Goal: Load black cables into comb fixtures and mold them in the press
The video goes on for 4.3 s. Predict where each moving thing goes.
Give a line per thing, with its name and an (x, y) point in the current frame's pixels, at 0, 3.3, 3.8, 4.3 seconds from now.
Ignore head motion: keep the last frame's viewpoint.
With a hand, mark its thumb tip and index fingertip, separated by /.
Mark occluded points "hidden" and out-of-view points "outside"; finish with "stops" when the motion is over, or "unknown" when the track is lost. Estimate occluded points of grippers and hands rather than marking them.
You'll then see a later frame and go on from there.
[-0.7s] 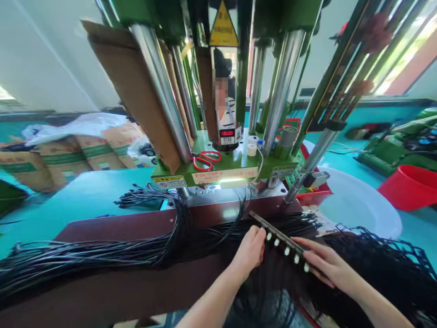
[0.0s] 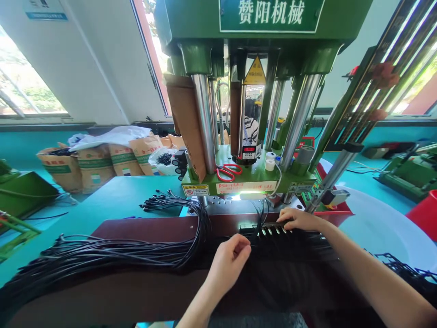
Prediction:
bunch of black cables: (262, 216) (261, 210) (254, 197) (255, 206)
left hand: (249, 246)/(251, 247) (258, 198)/(257, 192) (257, 191)/(256, 188) (261, 200)/(267, 200)
right hand: (285, 226)/(278, 227) (271, 202)/(266, 202) (251, 182)/(250, 179) (266, 174)/(263, 178)

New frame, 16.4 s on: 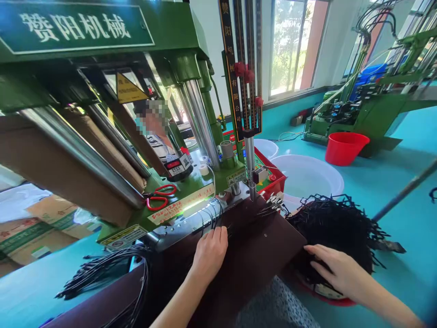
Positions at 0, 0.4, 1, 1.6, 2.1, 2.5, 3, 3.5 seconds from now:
bunch of black cables with metal plugs: (239, 226) (237, 222) (258, 240) (260, 219) (268, 215) (268, 219) (260, 237) (253, 266)
left hand: (220, 236)/(224, 231) (220, 240)/(219, 243) (256, 286)/(247, 273) (254, 233)/(247, 237) (255, 226)/(254, 235) (257, 232)/(256, 232) (258, 242)/(265, 240) (254, 270)/(260, 265)
right hand: (312, 261)/(301, 249) (257, 258)/(241, 240) (253, 220)/(249, 217) (273, 207)/(269, 199) (275, 195)/(270, 183) (274, 198)/(269, 188) (257, 215)/(248, 206) (243, 261)/(238, 262)

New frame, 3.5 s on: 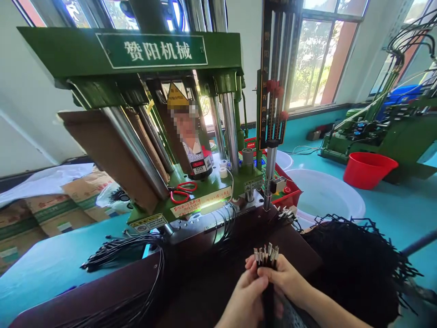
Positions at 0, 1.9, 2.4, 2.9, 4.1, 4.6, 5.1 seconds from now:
metal comb fixture: hidden (258, 225) (263, 226) (258, 230) (256, 236) (256, 237) (253, 239)
bunch of black cables with metal plugs: (267, 276) hidden (249, 255) (259, 257) (255, 265) (255, 272) (255, 273)
right hand: (257, 268)/(251, 269) (275, 240)/(266, 236) (276, 241)/(268, 233) (274, 243)/(265, 236) (272, 250)/(264, 239) (272, 248)/(263, 241) (273, 253)/(262, 243)

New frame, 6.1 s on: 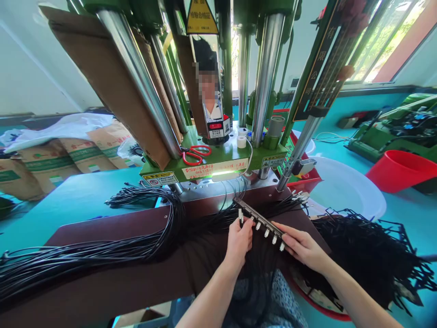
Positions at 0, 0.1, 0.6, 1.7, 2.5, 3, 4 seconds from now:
metal comb fixture: (261, 219) (261, 218) (260, 222) (310, 226) (277, 208) (280, 210) (281, 211)
bunch of black cables with metal plugs: (258, 251) (259, 252) (256, 255) (289, 247) (261, 228) stops
left hand: (251, 215)/(249, 224) (243, 214)/(242, 222) (248, 219)/(244, 227) (283, 204)/(283, 201) (218, 193)/(214, 189) (231, 174)/(237, 171) (236, 174)/(237, 174)
right hand: (282, 235)/(270, 223) (283, 234)/(271, 223) (282, 235)/(270, 225) (321, 253)/(315, 233) (293, 224)/(293, 222) (302, 218)/(298, 217) (297, 219)/(295, 218)

